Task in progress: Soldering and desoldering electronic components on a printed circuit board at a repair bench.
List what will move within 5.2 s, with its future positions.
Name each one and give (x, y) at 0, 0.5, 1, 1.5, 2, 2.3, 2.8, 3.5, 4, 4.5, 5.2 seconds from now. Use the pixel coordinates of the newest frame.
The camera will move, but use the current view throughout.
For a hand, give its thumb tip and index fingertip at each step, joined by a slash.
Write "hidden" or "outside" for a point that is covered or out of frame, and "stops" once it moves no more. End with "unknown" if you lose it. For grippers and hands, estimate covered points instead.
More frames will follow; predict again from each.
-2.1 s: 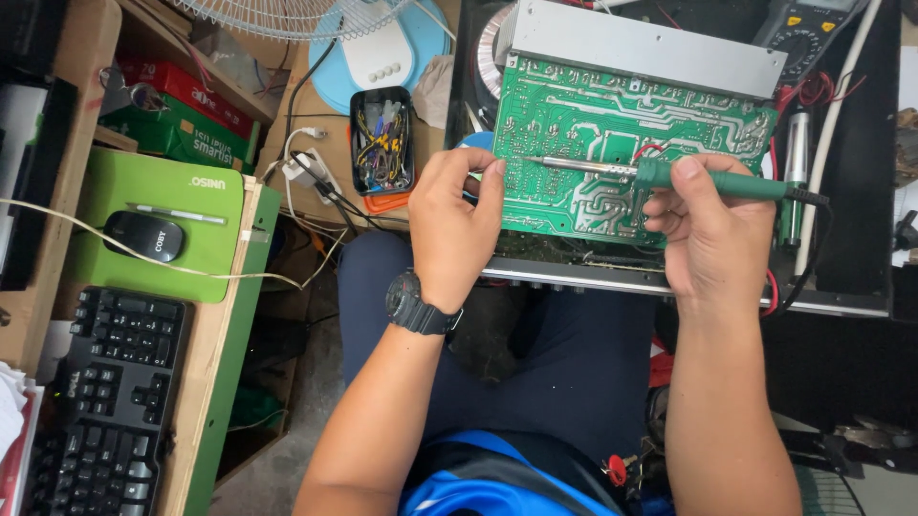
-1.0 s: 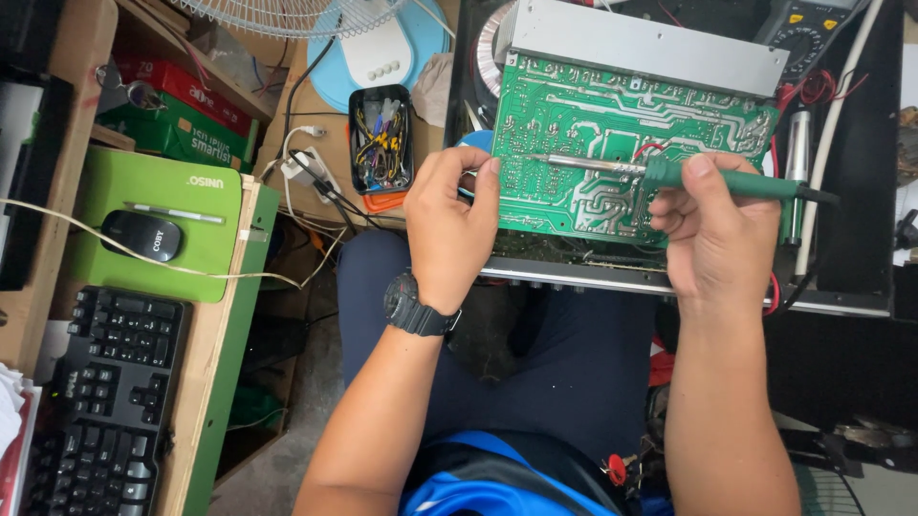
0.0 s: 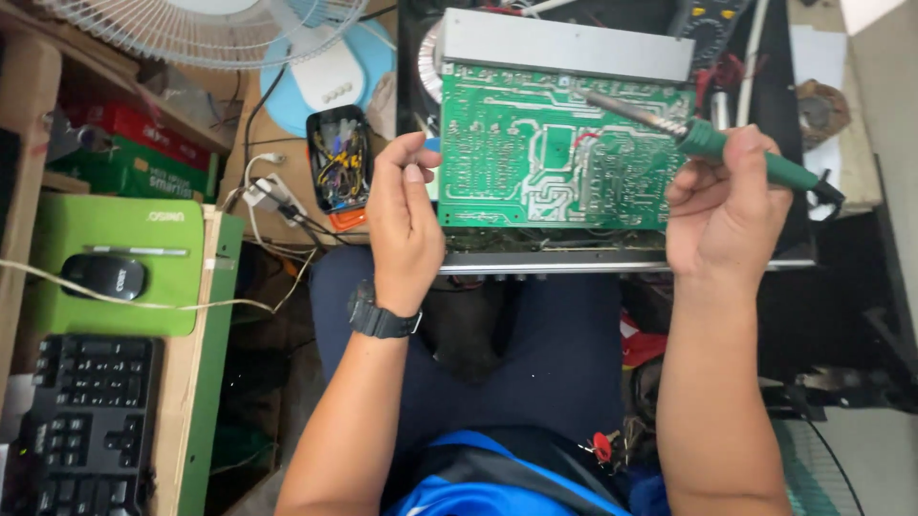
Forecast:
green-handled soldering iron: (710, 142) (836, 167) (853, 170) (859, 184) (870, 189) (739, 185) (621, 170) outside outside (903, 190) (623, 172)
green and silver desoldering pump: (720, 115) (720, 115) (720, 115) (720, 115) (720, 115) (720, 115) (720, 115) (720, 115) (686, 116) (618, 119) (374, 253)
left hand: (410, 170)/(420, 138) (520, 189)/(531, 159) (602, 150)/(627, 122) (600, 165)/(618, 136) (608, 186)/(622, 159) (516, 234)/(521, 225) (360, 268)/(339, 230) (752, 188)/(751, 189) (745, 184)/(749, 185) (584, 99)/(553, 18) (243, 164)/(336, 247)
right hand: (743, 131)/(733, 148) (882, 161)/(852, 176) (905, 171)/(872, 179) (910, 188)/(880, 194) outside/(891, 205) (784, 185)/(761, 193) (650, 165)/(655, 164) outside outside outside/(917, 201) (652, 167)/(655, 169)

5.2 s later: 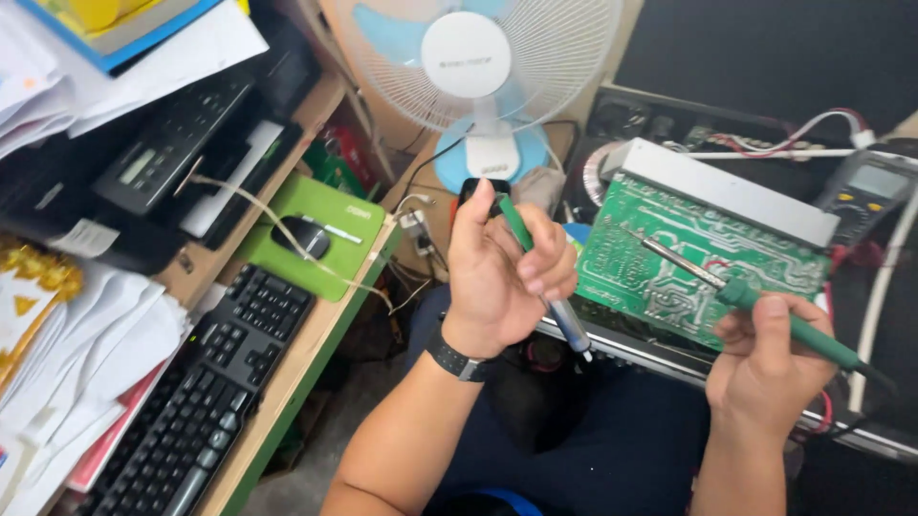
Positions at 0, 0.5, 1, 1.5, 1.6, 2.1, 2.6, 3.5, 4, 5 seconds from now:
green-handled soldering iron: (743, 295) (786, 313) (771, 312) (772, 312) (771, 311) (772, 314) (767, 314) (766, 307) (764, 307) (752, 280)
green and silver desoldering pump: (542, 272) (597, 274) (584, 241) (570, 283) (569, 282) (576, 267) (562, 267) (601, 304) (587, 299) (555, 197)
left hand: (492, 183)/(542, 250) (600, 226)/(615, 180) (603, 251)/(615, 168) (590, 255)/(587, 310) (582, 252)/(605, 285) (591, 252)/(603, 293) (576, 243)/(607, 254) (619, 289)/(649, 289) (621, 318)/(627, 281) (565, 190)/(574, 149)
right hand: (773, 298)/(775, 302) (819, 312)/(817, 321) (806, 312)/(799, 321) (805, 315)/(801, 326) (806, 316)/(801, 325) (806, 317)/(805, 328) (797, 316)/(797, 326) (804, 309)/(797, 318) (800, 308)/(797, 315) (775, 280)/(776, 284)

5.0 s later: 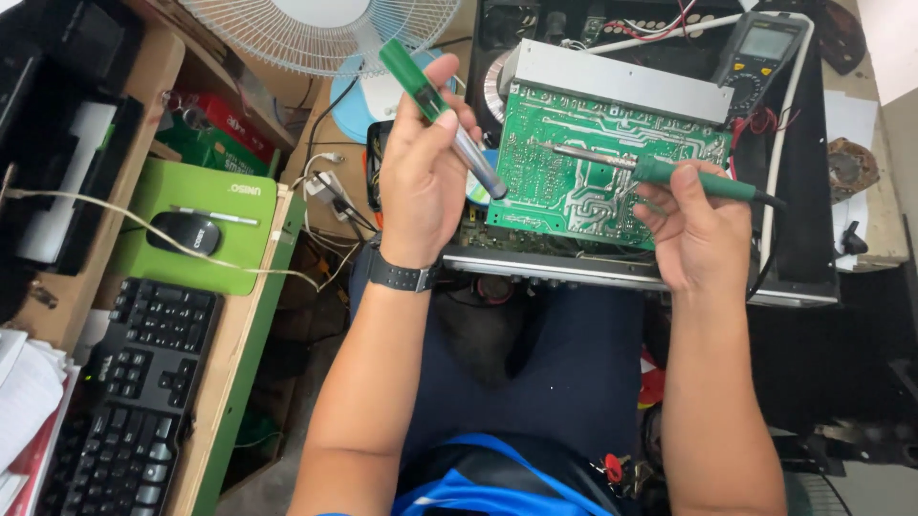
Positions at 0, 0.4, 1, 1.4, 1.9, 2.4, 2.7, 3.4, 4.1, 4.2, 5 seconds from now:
green-handled soldering iron: (660, 171) (657, 183) (644, 183) (649, 177) (645, 181) (643, 180) (641, 177) (636, 177) stops
green and silver desoldering pump: (446, 123) (422, 119) (440, 163) (405, 159) (432, 155) (420, 158) (420, 157) (429, 164) (428, 162) (429, 162) (440, 165)
left hand: (447, 113)/(449, 62) (417, 128)/(412, 88) (442, 165)/(429, 134) (403, 167)/(405, 143) (441, 166)/(436, 132) (420, 170)/(413, 134) (418, 168)/(415, 135) (437, 174)/(440, 145) (429, 170)/(434, 145) (433, 169)/(435, 145) (449, 172)/(451, 149)
right hand: (680, 165)/(682, 170) (685, 172)/(682, 177) (669, 170)/(672, 174) (676, 165)/(680, 172) (670, 167)/(675, 174) (668, 168)/(672, 172) (669, 165)/(673, 172) (660, 167)/(664, 173) stops

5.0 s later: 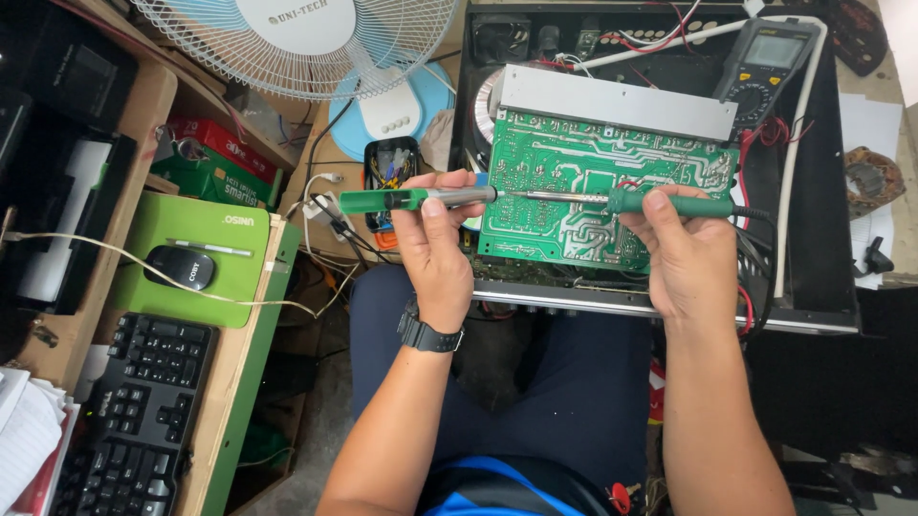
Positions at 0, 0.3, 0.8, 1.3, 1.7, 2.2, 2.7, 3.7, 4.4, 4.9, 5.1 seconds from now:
green-handled soldering iron: (627, 201) (627, 201) (627, 202) (641, 199) (643, 202) (642, 203) (642, 200) (639, 199) (639, 198) (641, 194) (647, 186)
green and silver desoldering pump: (422, 198) (425, 198) (437, 204) (465, 216) (402, 197) (455, 238) (468, 296) (464, 289) (462, 270) (429, 192) (413, 179)
left hand: (430, 205)/(433, 180) (432, 205)/(434, 179) (452, 208)/(451, 183) (482, 216)/(475, 190) (400, 203)/(412, 177) (457, 244)/(474, 204) (447, 244)/(479, 319) (456, 254)/(485, 279) (435, 236)/(491, 221) (458, 208)/(438, 162) (430, 192)/(415, 154)
right hand: (654, 191)/(656, 191) (652, 191)/(655, 189) (652, 191)/(655, 189) (674, 188)/(672, 190) (675, 191)/(673, 191) (672, 190)/(674, 198) (670, 187)/(672, 192) (667, 188)/(672, 194) (669, 185)/(671, 193) (673, 182)/(675, 189) (678, 166)/(681, 175)

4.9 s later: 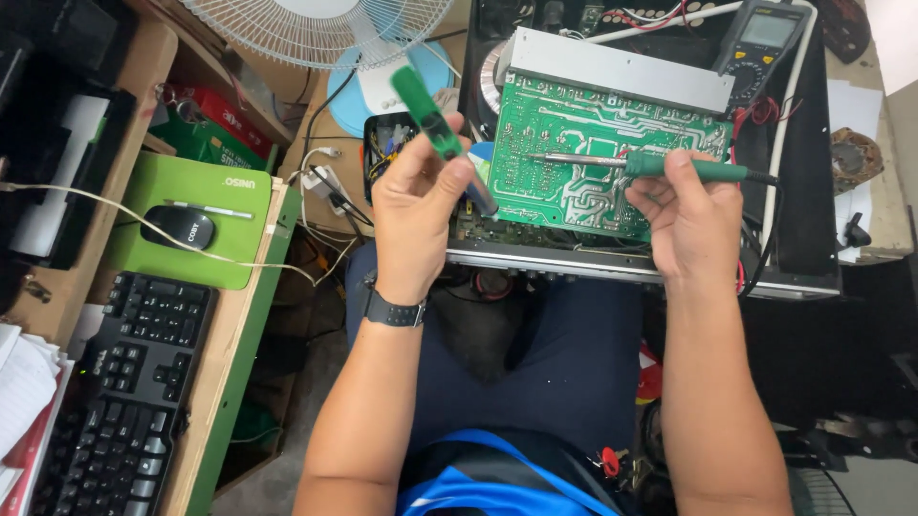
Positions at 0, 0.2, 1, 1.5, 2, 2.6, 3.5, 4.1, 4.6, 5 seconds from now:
green and silver desoldering pump: (448, 145) (431, 133) (422, 158) (425, 157) (428, 158) (444, 141) (475, 102) (477, 101) (489, 104) (409, 98)
left hand: (476, 161)/(457, 116) (448, 145)/(433, 110) (425, 165)/(422, 142) (432, 164)/(426, 142) (434, 165)/(428, 141) (456, 151)/(454, 122) (489, 114)/(492, 94) (491, 115)/(494, 95) (505, 120)/(506, 94) (406, 98)/(423, 86)
right hand: (677, 151)/(678, 158) (683, 134)/(685, 144) (667, 138)/(669, 146) (662, 142)/(666, 147) (660, 146)/(664, 148) (660, 147)/(666, 150) (660, 149)/(662, 155) (660, 149)/(663, 153) (660, 149)/(664, 155) (694, 141)/(684, 153)

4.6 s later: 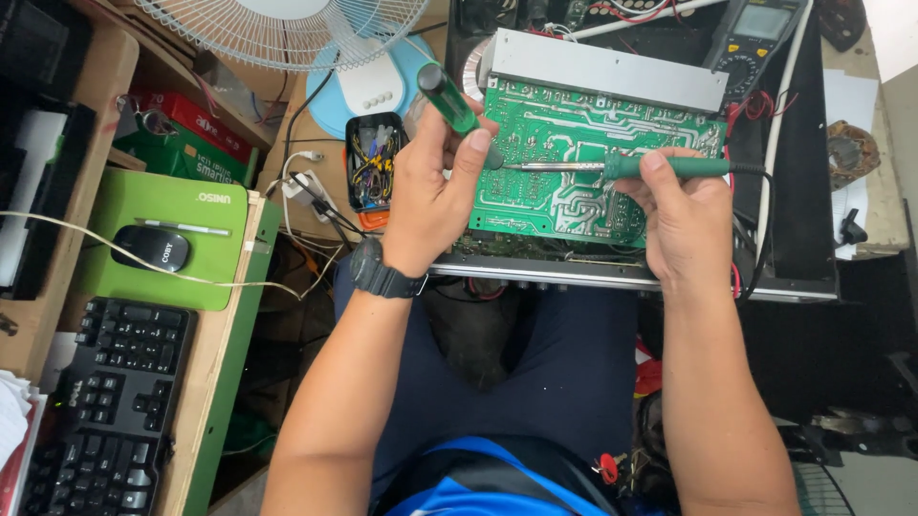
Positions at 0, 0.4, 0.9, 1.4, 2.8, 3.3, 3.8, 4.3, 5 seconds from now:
green-handled soldering iron: (624, 166) (648, 163) (644, 168) (643, 167) (631, 163) (626, 167) (625, 168) (625, 153) (628, 144)
green and silver desoldering pump: (463, 119) (376, 116) (428, 179) (473, 256) (389, 140) (398, 158) (406, 178) stops
left hand: (480, 136)/(481, 107) (372, 117)/(390, 102) (373, 129)/(442, 193) (470, 210)/(481, 282) (415, 148)/(395, 113) (405, 166)/(405, 138) (417, 183)/(421, 161) stops
right hand: (647, 155)/(651, 160) (682, 146)/(672, 158) (675, 148)/(673, 156) (675, 147)/(675, 157) (662, 148)/(661, 154) (654, 153)/(650, 158) (651, 154)/(650, 160) (647, 142)/(652, 146) (649, 130)/(654, 131)

